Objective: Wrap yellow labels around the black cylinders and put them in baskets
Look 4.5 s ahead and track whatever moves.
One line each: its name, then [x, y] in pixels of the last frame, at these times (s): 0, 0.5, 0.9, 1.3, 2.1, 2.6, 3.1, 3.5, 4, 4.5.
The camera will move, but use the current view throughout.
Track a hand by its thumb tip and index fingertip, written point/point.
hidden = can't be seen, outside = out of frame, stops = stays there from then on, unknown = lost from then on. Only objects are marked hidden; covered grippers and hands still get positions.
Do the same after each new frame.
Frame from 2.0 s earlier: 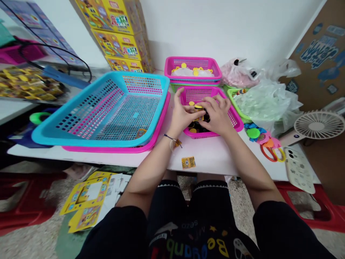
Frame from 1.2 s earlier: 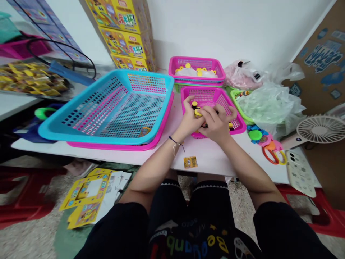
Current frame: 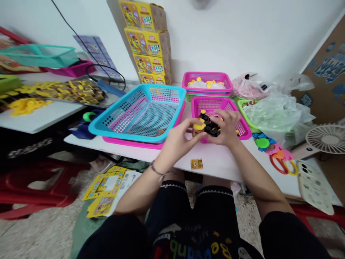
black cylinder with yellow cap: [198, 128] [147, 129] [153, 132] stops
black cylinder with yellow cap: hidden hidden hidden hidden [225, 119] [229, 117] [229, 114] [222, 116] [213, 119] [211, 119]
yellow printed label: [186, 145] [186, 145] [186, 145] [186, 145] [186, 145] [215, 104] [216, 120] [215, 118] [211, 120] [210, 119]
left hand: [202, 132]/[198, 124] [153, 130]/[151, 127] [160, 133]/[157, 130] [195, 172]/[201, 165] [192, 157]/[199, 159] [218, 110]/[214, 109] [213, 122]/[212, 122] [212, 119]/[216, 114] [216, 125]/[213, 112] [215, 123]/[204, 112]
right hand: [204, 128]/[206, 117] [198, 130]/[199, 122] [200, 133]/[197, 126] [201, 128]/[199, 117] [219, 120]/[219, 111] [225, 116]/[230, 115] [238, 108]/[238, 118] [226, 113]/[230, 120] [217, 120]/[220, 124] [206, 131]/[212, 114]

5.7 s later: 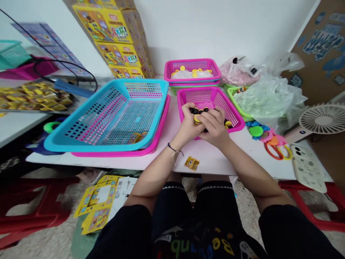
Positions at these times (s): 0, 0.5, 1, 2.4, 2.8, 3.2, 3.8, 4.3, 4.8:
black cylinder with yellow cap: [198, 119] [197, 122] [193, 127] hidden [127, 138] stops
black cylinder with yellow cap: hidden hidden hidden hidden [198, 114] [221, 109] [220, 109] [220, 108] [216, 110]
yellow printed label: [192, 163] [192, 163] [192, 163] [192, 163] [192, 162] [194, 146] [207, 111] [210, 117] [209, 114]
left hand: [205, 122]/[195, 106] [207, 129]/[198, 109] [203, 135]/[202, 111] [147, 129]/[149, 115] [186, 173]/[194, 168] [188, 151]/[197, 144] [207, 113]/[203, 118] [205, 119]/[208, 118] [203, 115]/[209, 109]
right hand: [196, 126]/[192, 119] [193, 131]/[192, 123] [192, 134]/[189, 128] [193, 131]/[195, 128] [195, 117]/[194, 115] [219, 110]/[219, 105] [217, 109]/[217, 105] [228, 103]/[218, 110] [223, 106]/[216, 110]

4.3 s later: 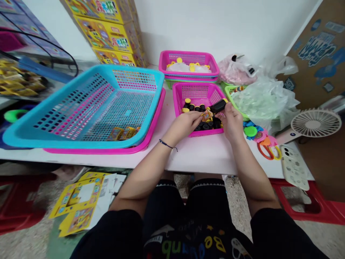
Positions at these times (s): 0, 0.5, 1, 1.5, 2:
black cylinder with yellow cap: [218, 106] [215, 108] [211, 110] [205, 118] [204, 117]
yellow printed label: [207, 115] [206, 112] [203, 114] [202, 120] [201, 118]
left hand: [202, 117]/[206, 117] [201, 113]/[207, 107] [208, 119]/[207, 107] [208, 126]/[206, 111] [207, 121]/[202, 98]
right hand: [228, 102]/[216, 108] [222, 105]/[215, 108] [217, 112]/[212, 104] [207, 115]/[209, 117] [214, 112]/[214, 116]

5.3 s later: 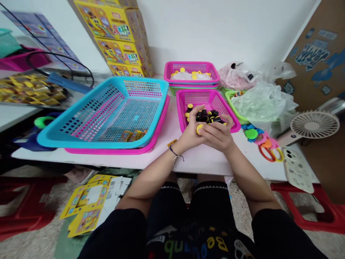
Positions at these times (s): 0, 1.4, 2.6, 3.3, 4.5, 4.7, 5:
black cylinder with yellow cap: [201, 129] [119, 132] [117, 135] stops
black cylinder with yellow cap: hidden [211, 122] [213, 109] [219, 111] [205, 124] stops
yellow printed label: [172, 143] [172, 143] [184, 155] [204, 119] [202, 125] stops
right hand: [200, 136]/[195, 132] [207, 122]/[203, 121] [207, 114]/[206, 102] [221, 115]/[223, 106] [210, 127]/[211, 117] stops

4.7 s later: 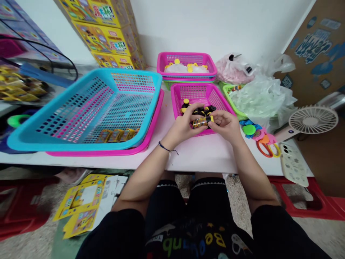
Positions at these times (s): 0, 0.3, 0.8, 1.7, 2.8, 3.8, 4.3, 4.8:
black cylinder with yellow cap: [202, 122] [202, 121] [200, 119] [203, 123] [201, 134] [83, 129] [94, 134] [91, 136]
yellow printed label: [199, 122] [199, 123] [199, 121] hidden hidden [84, 129] [95, 133] [91, 136]
left hand: [206, 128]/[202, 106] [207, 127]/[203, 107] [208, 122]/[185, 91] [211, 125]/[199, 97] unknown
right hand: [208, 123]/[209, 115] [209, 124]/[208, 115] [196, 137]/[197, 115] [194, 135]/[197, 122] [196, 143]/[195, 138] [205, 130]/[199, 128] [206, 126]/[200, 125] [205, 124]/[200, 124]

